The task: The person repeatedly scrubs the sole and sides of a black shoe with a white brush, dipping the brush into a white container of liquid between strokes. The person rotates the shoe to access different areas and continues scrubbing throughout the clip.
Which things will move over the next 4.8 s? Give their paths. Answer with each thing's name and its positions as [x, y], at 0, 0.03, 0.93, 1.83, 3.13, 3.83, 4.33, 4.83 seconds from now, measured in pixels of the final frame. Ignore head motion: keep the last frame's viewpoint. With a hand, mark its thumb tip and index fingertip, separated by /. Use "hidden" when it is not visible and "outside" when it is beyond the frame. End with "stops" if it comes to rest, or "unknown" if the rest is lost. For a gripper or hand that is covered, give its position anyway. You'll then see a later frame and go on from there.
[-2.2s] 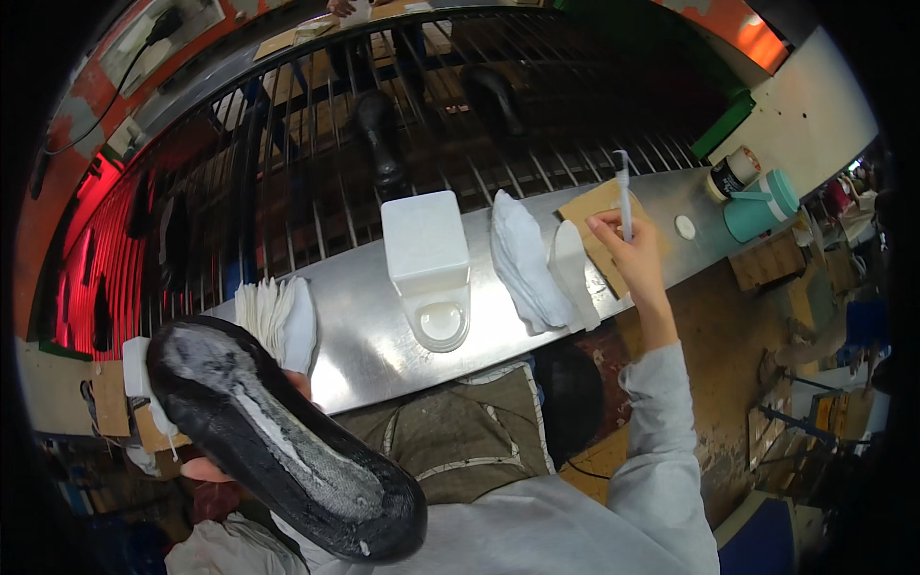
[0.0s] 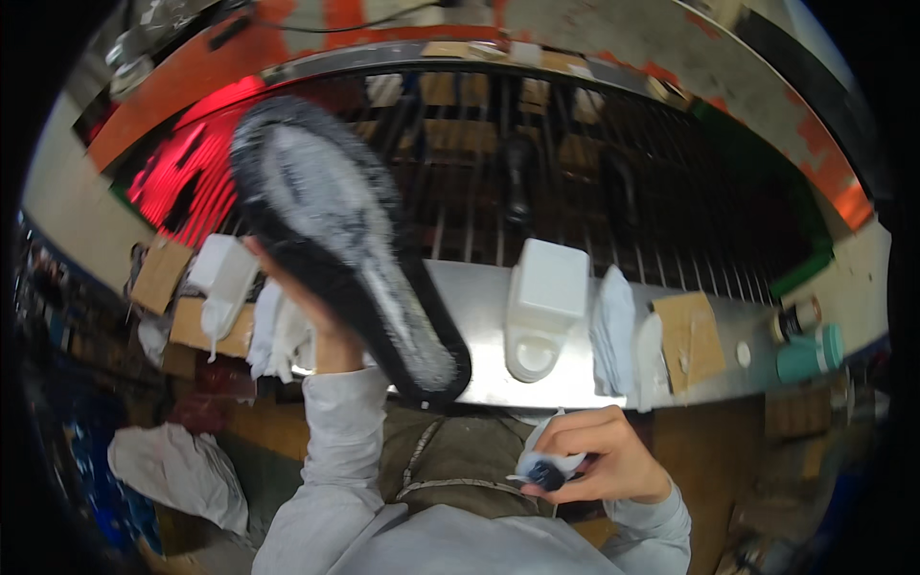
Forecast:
black shoe on a last: [349, 247] [350, 246] [398, 222] [470, 323] [382, 283] [414, 340] [370, 343] [415, 341]
white brush with dark bristles: [548, 470] [532, 473] [528, 231] [622, 64] [436, 442] [577, 329] [556, 356] [605, 352]
white fabric sole pad: [543, 443] [534, 446] [430, 370] [487, 321] [387, 270] [415, 316] [357, 326] [419, 329]
left hand: [240, 252]/[308, 189] [236, 253]/[301, 188] [264, 213]/[348, 148] [358, 308]/[448, 249] [288, 256]/[365, 222] [349, 291]/[404, 276] [279, 311]/[362, 258] [328, 328]/[382, 287]
right hand: [539, 487]/[557, 473] [528, 484]/[546, 471] [446, 344]/[474, 244] [488, 181]/[567, 75] [449, 436]/[445, 400] [568, 380]/[575, 344] [574, 366]/[581, 350] [601, 357]/[604, 346]

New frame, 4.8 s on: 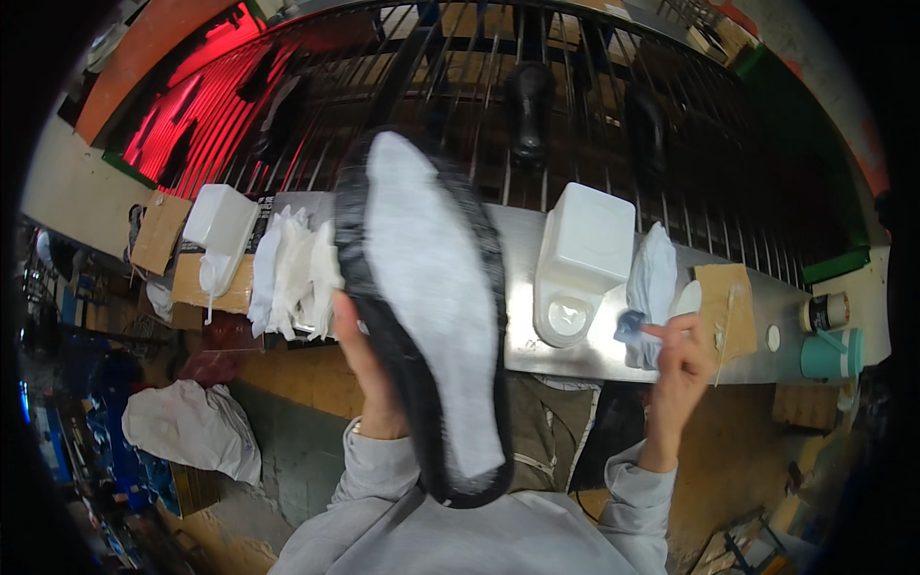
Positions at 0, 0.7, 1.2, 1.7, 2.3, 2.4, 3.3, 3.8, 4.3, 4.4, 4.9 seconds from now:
black shoe on a last: [428, 309] hidden hidden [442, 288] [301, 201] [314, 154] [352, 123] [386, 54] [397, 31] stops
white brush with dark bristles: [647, 332] [634, 187] [631, 277] [578, 375] [666, 327] [675, 322] [705, 320] [707, 337] [709, 354] stops
white fabric sole pad: [434, 295] hidden hidden [456, 265] [304, 146] [312, 112] [355, 118] [387, 50] [398, 24] stops
right hand: [642, 337]/[646, 324] [647, 259]/[689, 207] [635, 291]/[675, 233] [578, 383]/[598, 340] [655, 340]/[660, 327] [661, 339]/[666, 328] [693, 330]/[687, 334] [704, 344]/[696, 346] [705, 357]/[693, 361] stops

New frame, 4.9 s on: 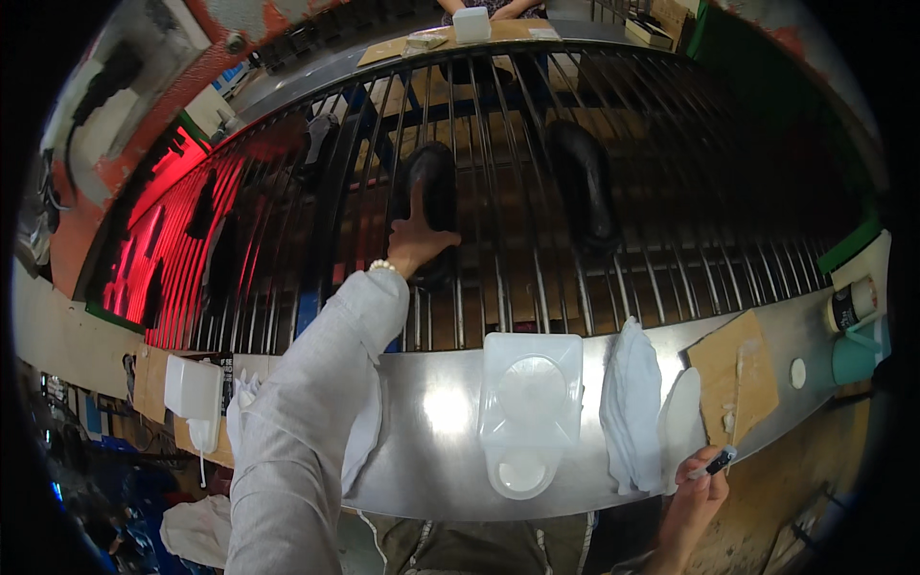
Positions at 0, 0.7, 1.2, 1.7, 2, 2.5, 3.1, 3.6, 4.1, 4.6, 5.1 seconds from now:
black shoe on a last: [427, 210] [183, 514] [216, 566] outside [256, 573] outside outside [273, 570] outside outside outside
white brush with dark bristles: [712, 466] [659, 475] [558, 479] [563, 463] [569, 467] [428, 518] outside [553, 476] [552, 474] [558, 465] [574, 476]
left hand: [454, 239]/[419, 182] [182, 450]/[237, 386] [214, 528]/[265, 493] [238, 557]/[281, 513] [251, 561]/[268, 477] [293, 550]/[367, 487] [270, 530]/[339, 480] [270, 500]/[294, 519] [232, 558]/[261, 522] [207, 573]/[224, 559] outside/[273, 486]
right hand: [700, 476]/[683, 470] [652, 500]/[650, 493] [576, 485]/[586, 472] [577, 476]/[586, 465] [596, 477]/[606, 470] [481, 554]/[470, 548] outside [568, 486]/[577, 474] [569, 484]/[582, 473] [576, 475]/[588, 464] [586, 489]/[591, 476]

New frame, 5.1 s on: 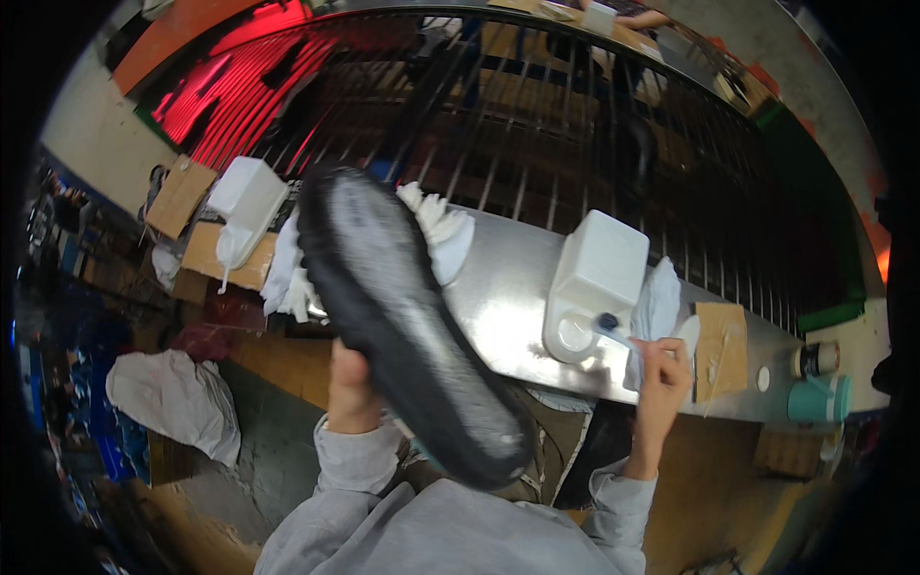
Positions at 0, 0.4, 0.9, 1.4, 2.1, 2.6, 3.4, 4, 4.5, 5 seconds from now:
black shoe on a last: [402, 328] [462, 310] [508, 329] [532, 357] [529, 339] [514, 342] [474, 344] [435, 325] [419, 315] [422, 311]
white brush with dark bristles: [624, 338] [568, 392] [593, 341] [643, 287] [637, 400] [614, 427] [606, 400] [690, 343] [616, 410] [587, 399]
left hand: [323, 364]/[382, 260] [465, 432]/[475, 291] [498, 492]/[515, 306] [509, 515]/[543, 338] [502, 522]/[530, 308] [498, 519]/[505, 277] [465, 485]/[489, 297] [411, 385]/[410, 269] [379, 354]/[382, 265] [423, 418]/[412, 255]
right hand: [632, 350]/[635, 342] [555, 414]/[596, 357] [575, 366]/[624, 315] [631, 325]/[682, 284] [607, 408]/[659, 335] [599, 425]/[641, 362] [582, 395]/[608, 347] [685, 287]/[661, 331] [607, 414]/[614, 377] [581, 406]/[595, 358]

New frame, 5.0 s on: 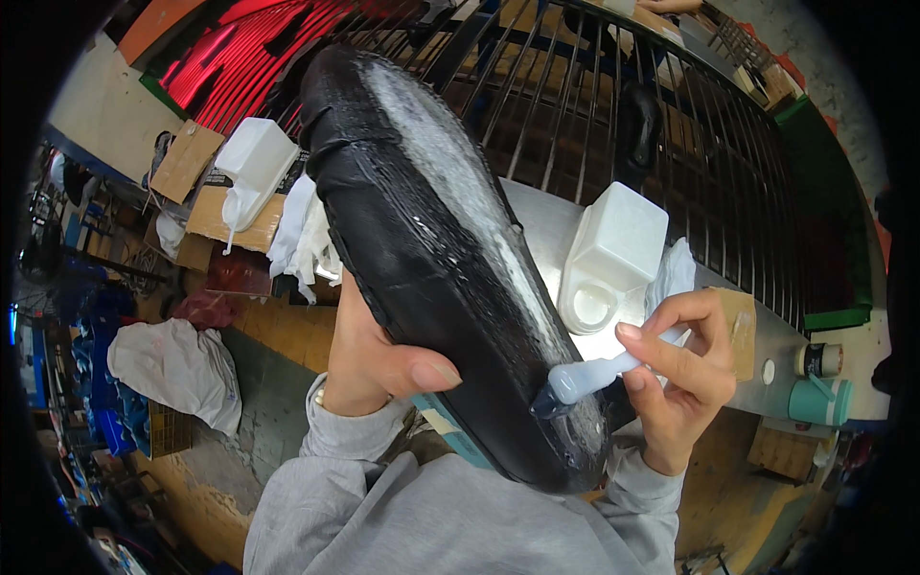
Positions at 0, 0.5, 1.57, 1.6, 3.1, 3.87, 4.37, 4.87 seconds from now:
black shoe on a last: [446, 266] [489, 291] [484, 329] [490, 330] [478, 383] [490, 418] [501, 425] [469, 371]
white brush with dark bristles: [611, 369] [630, 307] [627, 402] [622, 391] [578, 379] [540, 373] [561, 379] [665, 286]
left hand: [446, 380]/[433, 210] [493, 465]/[496, 243] [435, 311]/[473, 249] [444, 310]/[478, 247] [435, 285]/[528, 296] [588, 367]/[633, 445] [598, 365]/[626, 460] [380, 390]/[426, 207]
right hand: [603, 377]/[622, 326] [622, 334]/[649, 266] [633, 413]/[637, 366] [629, 400]/[633, 353] [587, 381]/[569, 333] [557, 386]/[533, 338] [571, 392]/[550, 346] [671, 317]/[677, 291]

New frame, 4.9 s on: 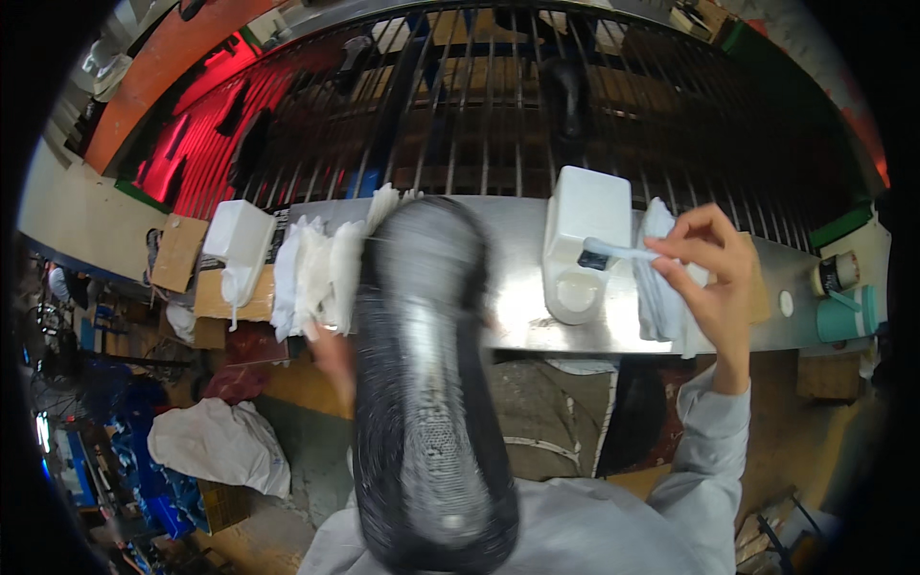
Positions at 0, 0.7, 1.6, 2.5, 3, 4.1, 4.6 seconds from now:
black shoe on a last: [431, 388] [295, 314] [472, 290] [511, 311] [487, 302] [360, 295] [378, 300]
white brush with dark bristles: [632, 254] [616, 306] [610, 245] [679, 261] [634, 366] [587, 335] [600, 373]
left hand: [350, 418]/[366, 253] [321, 258]/[229, 233] [512, 347]/[480, 433] [530, 370]/[504, 481] [524, 382]/[491, 476] [443, 329]/[371, 359] [461, 322]/[395, 339]
right hand: [647, 284]/[646, 256] [639, 309]/[643, 298] [581, 278]/[638, 208] [647, 281]/[692, 192] [622, 371]/[650, 290] [571, 357]/[606, 291] [579, 382]/[605, 312]

